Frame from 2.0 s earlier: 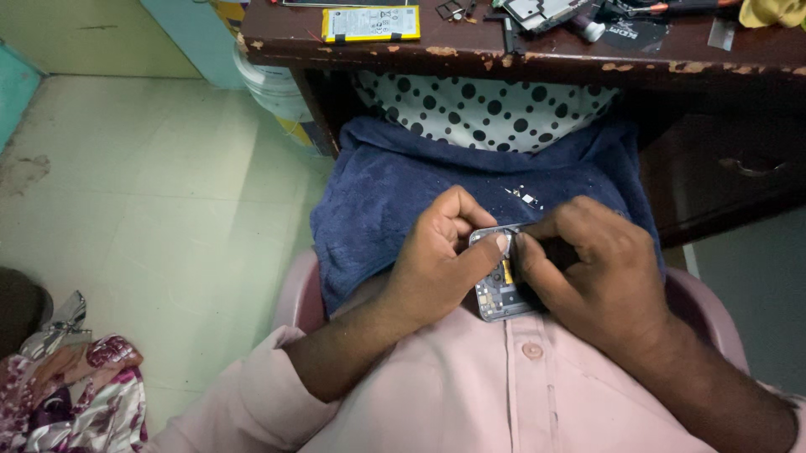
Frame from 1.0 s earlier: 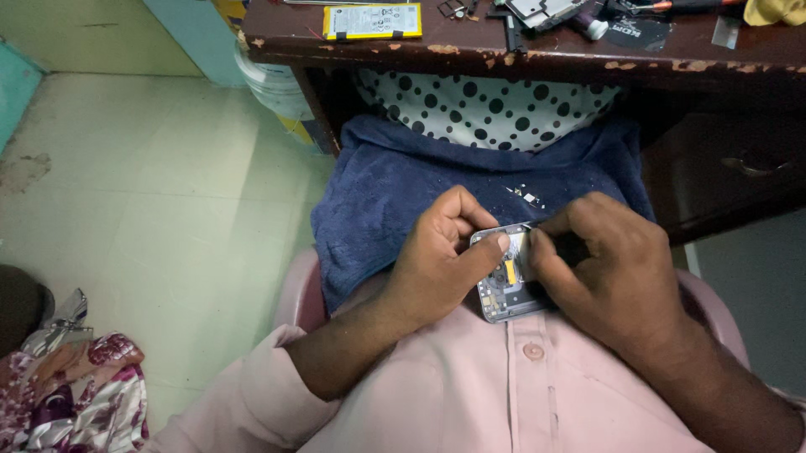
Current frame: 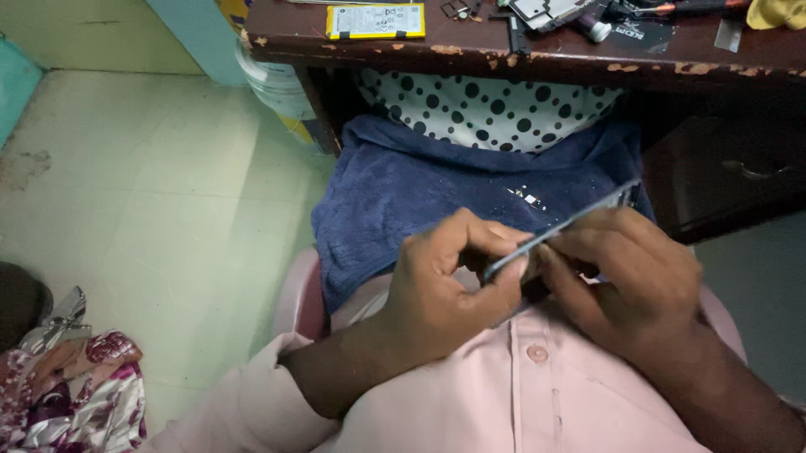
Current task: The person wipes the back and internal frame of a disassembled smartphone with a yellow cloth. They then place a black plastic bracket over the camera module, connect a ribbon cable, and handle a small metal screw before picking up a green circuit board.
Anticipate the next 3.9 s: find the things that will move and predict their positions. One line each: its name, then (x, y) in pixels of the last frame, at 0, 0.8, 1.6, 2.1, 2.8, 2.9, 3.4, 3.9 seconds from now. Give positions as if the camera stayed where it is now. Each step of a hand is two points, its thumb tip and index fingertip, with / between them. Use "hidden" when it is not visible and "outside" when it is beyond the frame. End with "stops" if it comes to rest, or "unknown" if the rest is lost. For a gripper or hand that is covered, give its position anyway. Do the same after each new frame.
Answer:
disassembled smartphone frame: (560, 245) (569, 242) (563, 243) (562, 244) (569, 250) (570, 250) (571, 254) (565, 269)
right hand: (541, 254)/(558, 241) (553, 254)/(572, 247) (538, 259)/(554, 246) (541, 257)/(559, 248) (550, 257)/(570, 253) (553, 259)/(573, 255) (549, 256)/(587, 258) (542, 265)/(577, 271)

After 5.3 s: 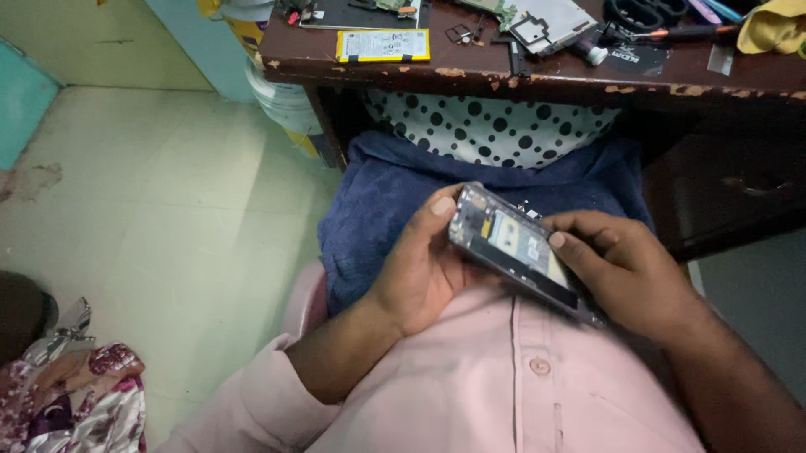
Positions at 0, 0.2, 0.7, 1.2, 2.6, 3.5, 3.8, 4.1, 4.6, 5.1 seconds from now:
disassembled smartphone frame: (525, 253) (529, 246) (535, 264) (534, 267) (544, 288) (528, 281) (517, 284) (517, 287) (518, 287) (538, 283)
small ribbon cable with orange connector: (495, 43) (495, 43) (495, 43) (495, 43) (495, 43) (495, 43) hidden hidden hidden (574, 212)
left hand: (444, 207)/(475, 193) (474, 226)/(486, 173) (494, 249)/(494, 192) (497, 252)/(496, 197) (504, 275)/(503, 211) (471, 241)/(487, 204) (464, 247)/(479, 207) (464, 247)/(482, 211) (463, 250)/(481, 208) (472, 268)/(486, 206)
right hand: (553, 239)/(533, 236) (563, 233)/(541, 226) (549, 237)/(545, 230) (536, 244)/(540, 220) (529, 255)/(527, 225) (509, 47)/(499, 28) (491, 46)/(461, 21) (477, 34)/(463, 23) outside (598, 223)/(596, 213)

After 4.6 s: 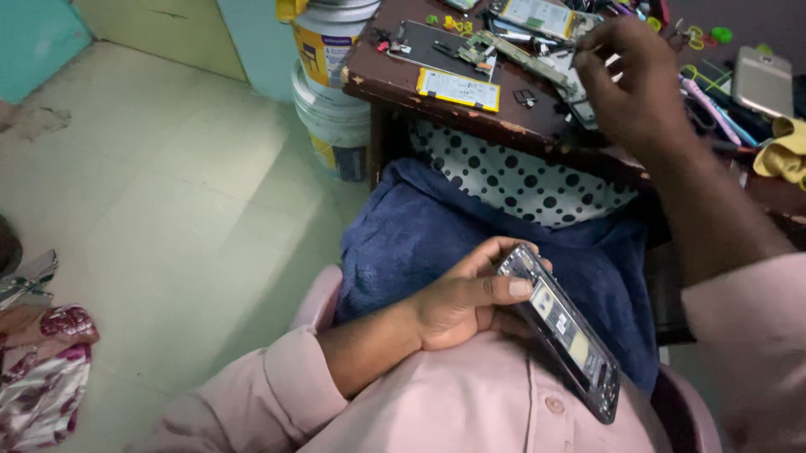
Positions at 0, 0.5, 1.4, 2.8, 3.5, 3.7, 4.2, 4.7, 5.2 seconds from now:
small ribbon cable with orange connector: hidden (615, 274) (558, 295) (549, 290) (546, 294) stops
left hand: (519, 286)/(532, 251) (512, 305)/(533, 251) (528, 293)/(537, 269) (532, 295)/(536, 276) (533, 298)/(532, 281) (527, 302)/(530, 286) (523, 299)/(527, 286) (518, 291)/(526, 288) (531, 296)/(527, 286)
right hand: (580, 58)/(583, 54) (638, 289)/(638, 280) (582, 327)/(590, 313) (565, 325)/(575, 301) (566, 327)/(576, 308) (567, 332)/(572, 313) (568, 333)/(572, 312) (562, 328)/(569, 308) (565, 328)/(567, 302)

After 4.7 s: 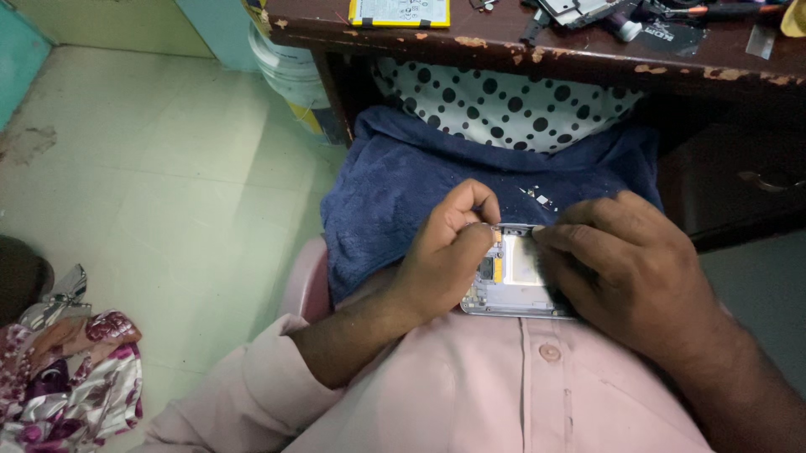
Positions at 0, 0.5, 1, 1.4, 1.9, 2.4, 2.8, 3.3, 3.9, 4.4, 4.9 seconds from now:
disassembled smartphone frame: (545, 272) (545, 270) (547, 270) (547, 270) (545, 271) (546, 272) (543, 272) (551, 247) (525, 247) (497, 269) (478, 264)
left hand: (489, 231)/(497, 226) (504, 233)/(499, 224) (506, 232)/(500, 227) (513, 236)/(499, 223) (521, 239)/(493, 222) (516, 240)/(490, 227) (504, 234)/(489, 226) (492, 218)/(478, 205) (451, 157)/(523, 200) (460, 151)/(560, 229) (417, 157)/(525, 214)
right hand: (543, 263)/(546, 240) (545, 263)/(541, 234) (552, 243)/(567, 219) (555, 244)/(565, 225) (561, 251)/(571, 217) (563, 250)/(576, 233) (579, 248)/(572, 226) (659, 185)/(620, 176) (596, 212)/(573, 158) (540, 178)/(520, 161) (529, 159)/(513, 159)

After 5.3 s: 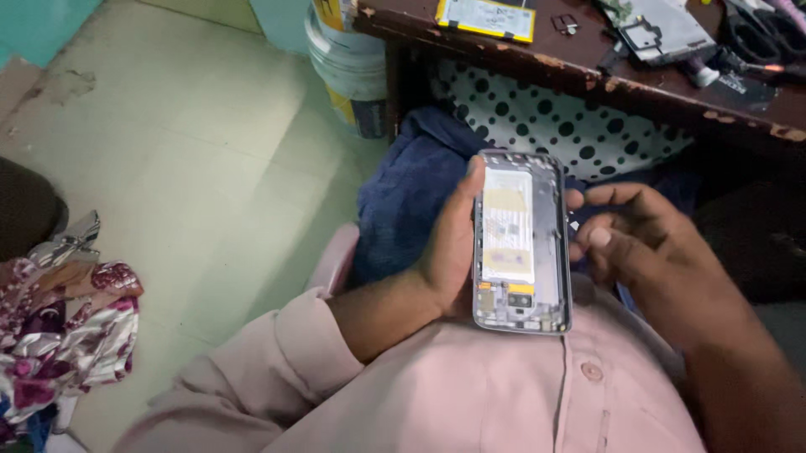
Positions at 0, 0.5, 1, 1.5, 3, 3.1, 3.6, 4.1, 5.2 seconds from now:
disassembled smartphone frame: (520, 242) (548, 224) (559, 278) (543, 262) (567, 246) (567, 245) (569, 248) (575, 246) (557, 234)
black plastic bracket: (641, 34) (641, 34) (641, 34) (641, 34) (591, 248) (589, 247) (597, 251) (595, 253) (575, 271)
left hand: (473, 153)/(564, 190) (499, 181)/(528, 157) (512, 170)/(626, 254) (526, 189)/(605, 227) (584, 253)/(585, 247) (584, 251)/(581, 251) (593, 274)/(584, 265) (592, 281)/(587, 268) (588, 267)/(562, 270)
right hand: (597, 234)/(586, 210) (634, 258)/(628, 228) (634, 189)/(611, 184) (672, 24)/(674, 6) (622, 252)/(615, 247) (630, 250)/(619, 247) (638, 252)/(625, 249) (641, 253)/(660, 224) (594, 282)/(588, 266)

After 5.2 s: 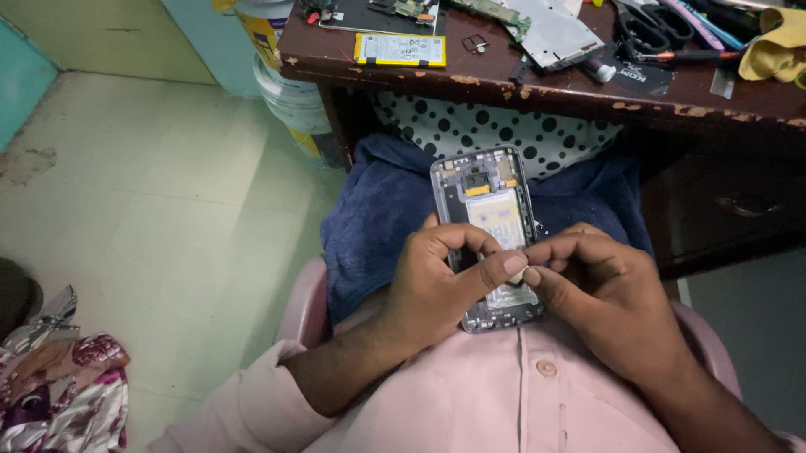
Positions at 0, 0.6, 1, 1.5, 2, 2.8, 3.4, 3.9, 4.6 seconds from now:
black plastic bracket: (524, 271) (525, 264) (520, 256) (530, 247) (531, 247) (528, 256) (526, 261) (528, 254) (523, 245)
left hand: (519, 269)/(501, 274) (510, 256)/(506, 259) (499, 243)/(504, 251) (502, 247)/(511, 251) (510, 252)/(511, 258) (521, 277)/(513, 264) (515, 280)/(509, 264) (512, 263)/(508, 259) (500, 253)/(501, 254)
right hand: (534, 280)/(527, 266) (544, 268)/(538, 267) (542, 266)/(535, 265) (554, 251)/(544, 256) (554, 247)/(549, 238) (540, 257)/(533, 250) (535, 257)/(525, 250) (551, 250)/(539, 242) (544, 261)/(537, 231)

